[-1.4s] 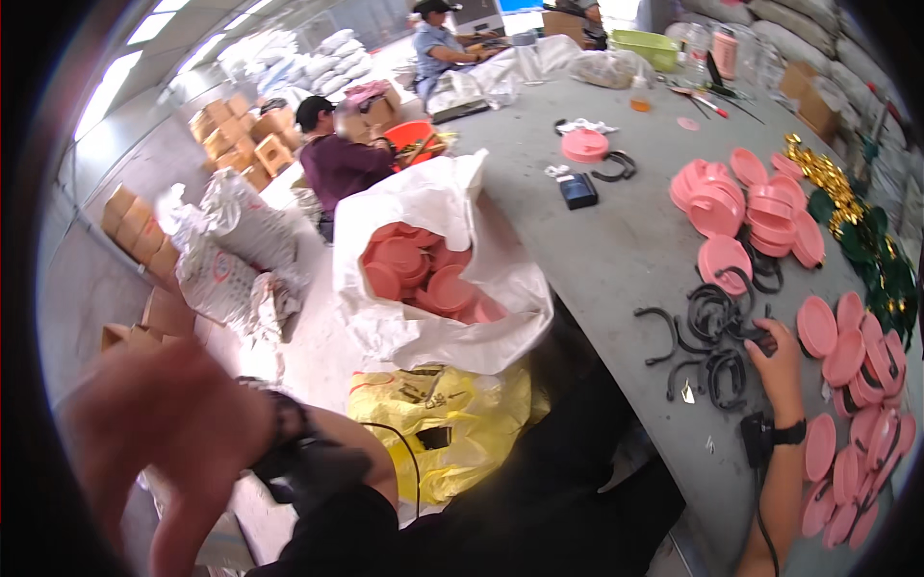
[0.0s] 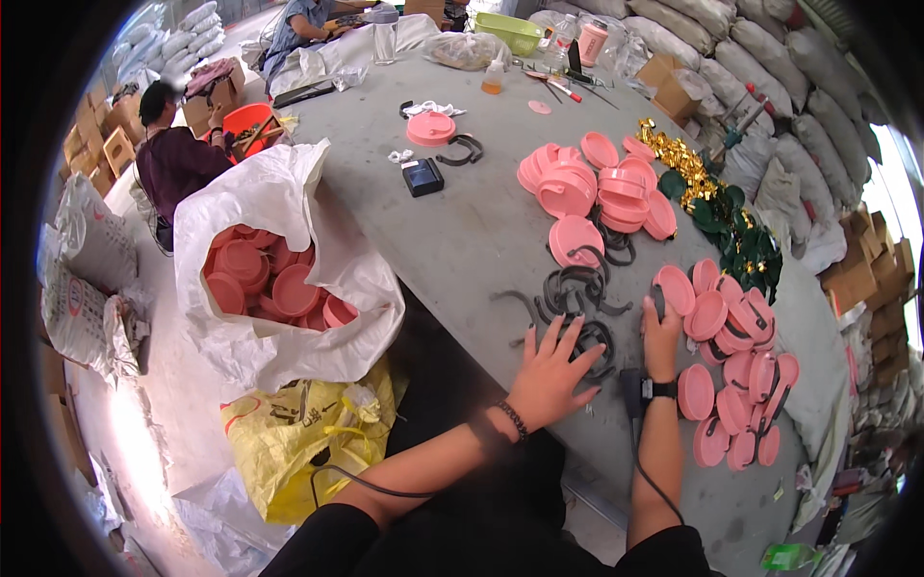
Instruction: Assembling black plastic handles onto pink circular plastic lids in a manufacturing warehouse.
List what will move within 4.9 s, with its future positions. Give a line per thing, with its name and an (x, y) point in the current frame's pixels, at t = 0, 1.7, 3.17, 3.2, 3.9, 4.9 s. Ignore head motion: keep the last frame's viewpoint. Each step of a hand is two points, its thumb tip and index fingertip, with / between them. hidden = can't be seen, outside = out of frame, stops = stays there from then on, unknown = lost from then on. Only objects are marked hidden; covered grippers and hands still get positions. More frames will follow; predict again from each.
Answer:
pink round plastic lid: (575, 241) (585, 274) (570, 335) (572, 334) (549, 331) (528, 295)
black curved plastic handle: (657, 300) (627, 281) hidden hidden (584, 362) (570, 292)
left hand: (589, 387)/(597, 348) (576, 280)/(578, 245) (563, 363)/(579, 334) (563, 363)/(579, 333) (550, 377)/(559, 359) (506, 329)/(523, 289)
right hand: (649, 301)/(646, 309) (568, 346)/(597, 346) (589, 358)/(578, 365) (593, 358)/(583, 366) (585, 334)/(564, 346) (526, 365)/(549, 345)

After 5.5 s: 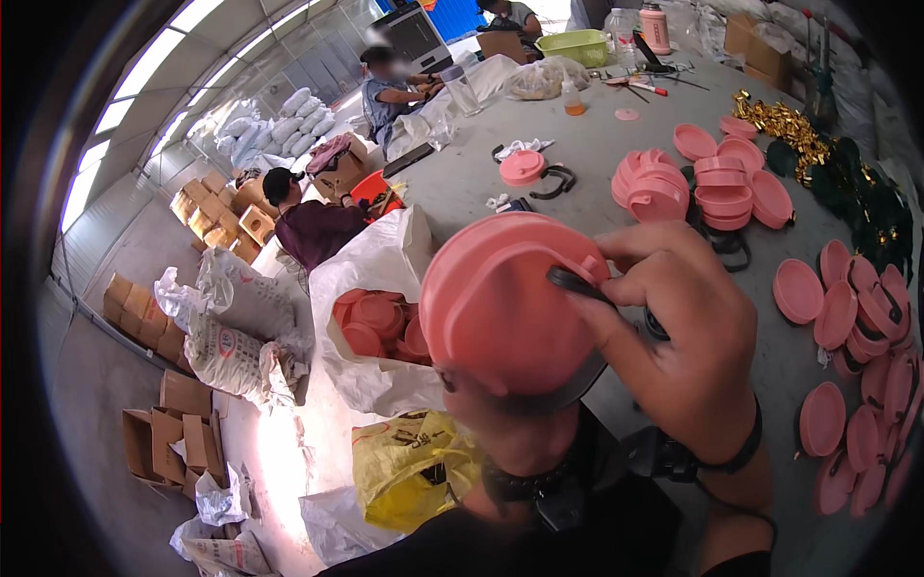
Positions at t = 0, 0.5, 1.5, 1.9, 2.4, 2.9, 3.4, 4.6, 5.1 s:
pink round plastic lid: (513, 307) (522, 319) (520, 308) (519, 299) (502, 303) (507, 289) (500, 300) (600, 338) (902, 285)
black curved plastic handle: (589, 372) (610, 385) (587, 355) (581, 339) (569, 336) (576, 326) (567, 330) (602, 329) (909, 289)
left hand: (433, 370)/(460, 278) (401, 375)/(455, 274) (437, 329)/(487, 271) (447, 313)/(489, 264) (444, 320)/(472, 271) (449, 290)/(491, 243) (447, 313)/(482, 259) (536, 337)/(574, 314) (612, 363)/(624, 339)
right hand: (597, 308)/(624, 293) (613, 312)/(618, 261) (585, 298)/(580, 257) (583, 284)/(574, 245) (568, 289)/(561, 255) (576, 287)/(572, 255) (570, 305)/(569, 253) (624, 322)/(621, 278) (920, 271)/outside

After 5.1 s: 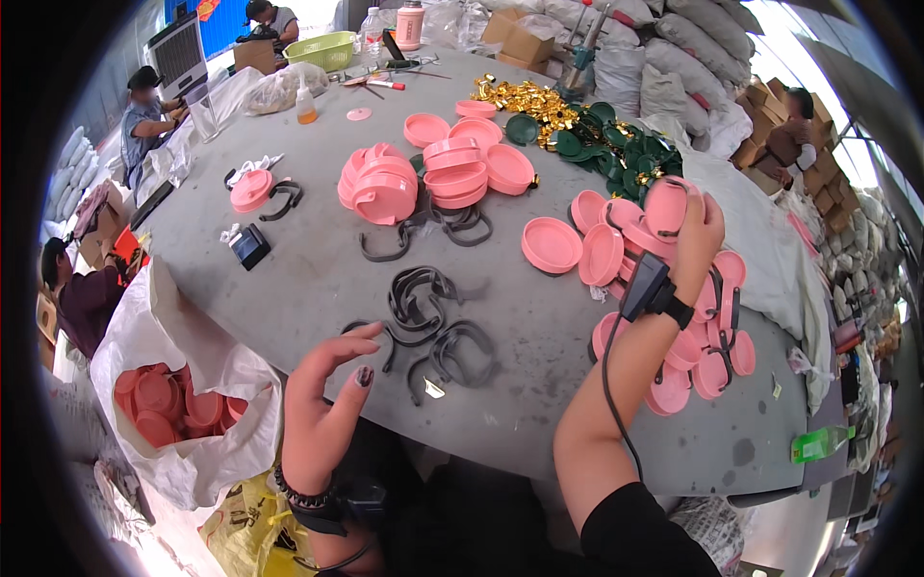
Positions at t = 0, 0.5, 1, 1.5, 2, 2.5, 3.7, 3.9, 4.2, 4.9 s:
pink round plastic lid: (384, 193) (384, 193) (384, 193) (381, 194) (345, 206) (281, 312) (321, 392) (332, 396) (321, 392) (311, 384)
black curved plastic handle: hidden hidden (474, 211) (471, 210) (463, 183) (365, 315) (375, 409) (381, 412) (374, 402) (378, 381)
left hand: (365, 378)/(368, 349) (412, 351)/(394, 314) (393, 336)/(378, 307) (374, 207)/(354, 177) (323, 182)/(341, 177) (276, 329)/(301, 297) (312, 376)/(325, 327) (309, 371)/(340, 336) (301, 372)/(329, 331) (289, 364)/(312, 322)
right hand: (691, 192)/(699, 193) (519, 182)/(520, 176) (479, 203)/(481, 219) (489, 197)/(481, 210) (479, 166)/(468, 180) (342, 342)/(364, 325) (348, 340)/(372, 314) (359, 347)/(387, 325) (356, 350)/(376, 329) (335, 341)/(343, 310)

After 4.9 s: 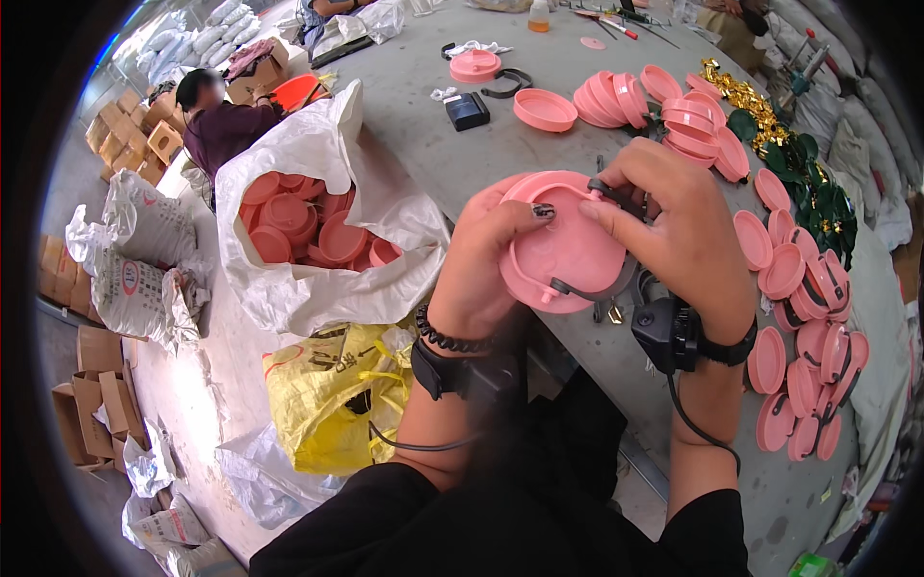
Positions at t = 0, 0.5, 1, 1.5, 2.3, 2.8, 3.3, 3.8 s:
pink round plastic lid: (562, 241) (546, 217) (513, 208) (526, 214) (535, 212) (534, 191) (515, 176) (555, 170)
black curved plastic handle: (625, 271) (616, 204) (584, 156) (593, 172) (602, 187) (605, 163) (587, 175) (580, 166)
left hand: (542, 213)/(574, 188) (518, 200)/(545, 158) (470, 183)/(511, 139) (484, 187)/(534, 158) (513, 192)/(535, 155) (535, 195)/(510, 151) (541, 199)/(504, 168) (552, 218)/(551, 164)
right hand: (604, 213)/(621, 190) (592, 203)/(607, 176) (560, 277)/(567, 251) (564, 295)/(579, 267) (556, 289)/(577, 231) (588, 167)/(579, 134) (588, 185)/(584, 142) (599, 204)/(606, 185)

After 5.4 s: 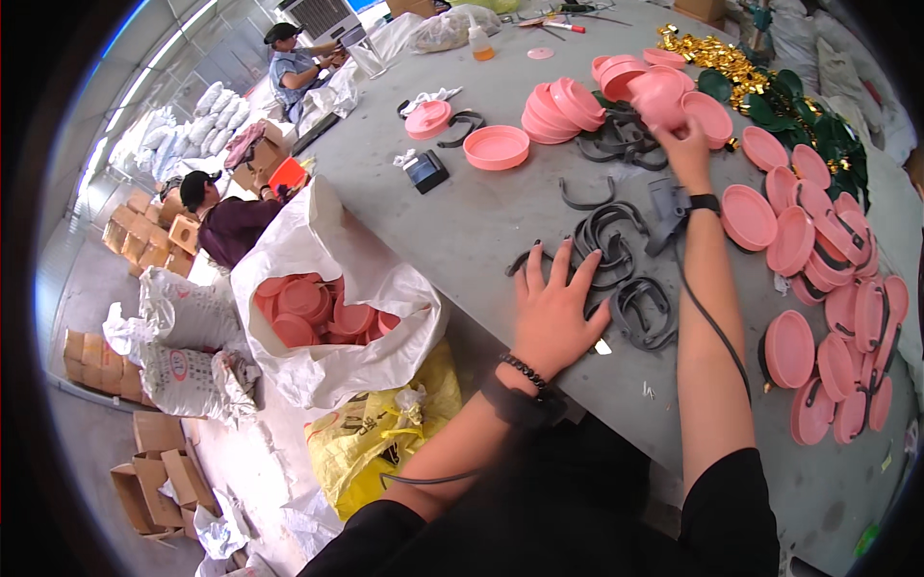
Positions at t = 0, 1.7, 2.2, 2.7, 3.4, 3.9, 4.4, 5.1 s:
pink round plastic lid: (660, 100) hidden hidden hidden (611, 145) (611, 146) (604, 143) (611, 163)
black curved plastic handle: hidden hidden hidden hidden (666, 256) (678, 261) (709, 246) (674, 261)
left hand: (601, 303)/(595, 254) (549, 113)/(545, 112) unknown

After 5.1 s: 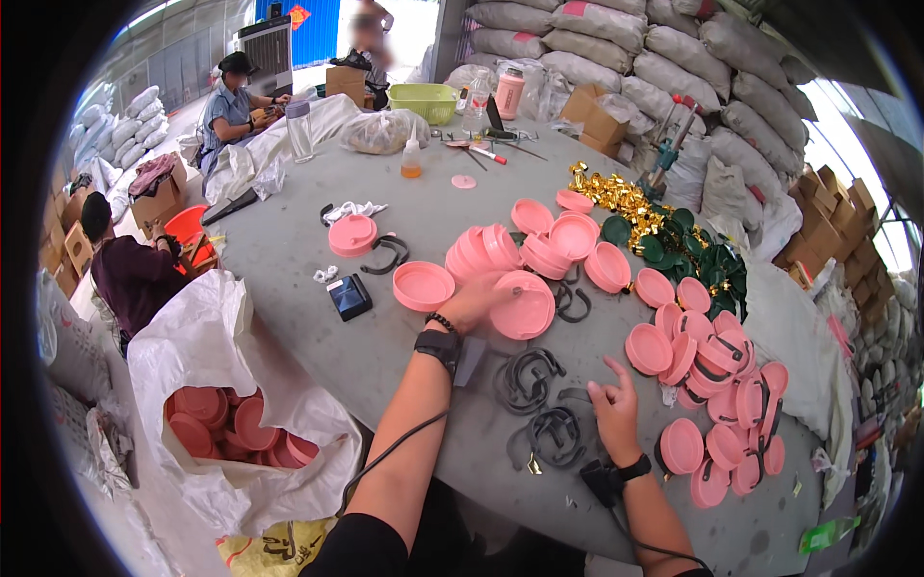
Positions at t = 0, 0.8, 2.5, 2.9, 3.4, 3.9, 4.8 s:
pink round plastic lid: (521, 304) (519, 300) (511, 290) (517, 280) (552, 366) (567, 398) (580, 339)
black curved plastic handle: (580, 395) (600, 381) (594, 388) (593, 393) (617, 392) (594, 411) (603, 383)
left hand: (517, 296)/(523, 279) (523, 292)/(530, 282) (502, 266)/(514, 265) (503, 256)/(520, 257) (539, 330)/(556, 325) (564, 364)/(580, 357) (578, 376)/(562, 358)
right hand: (593, 387)/(602, 366) (595, 384)/(594, 397) (592, 388)/(585, 396) (590, 383)/(583, 398) (582, 426)/(598, 416) (565, 454)/(589, 443) (604, 385)/(599, 387)

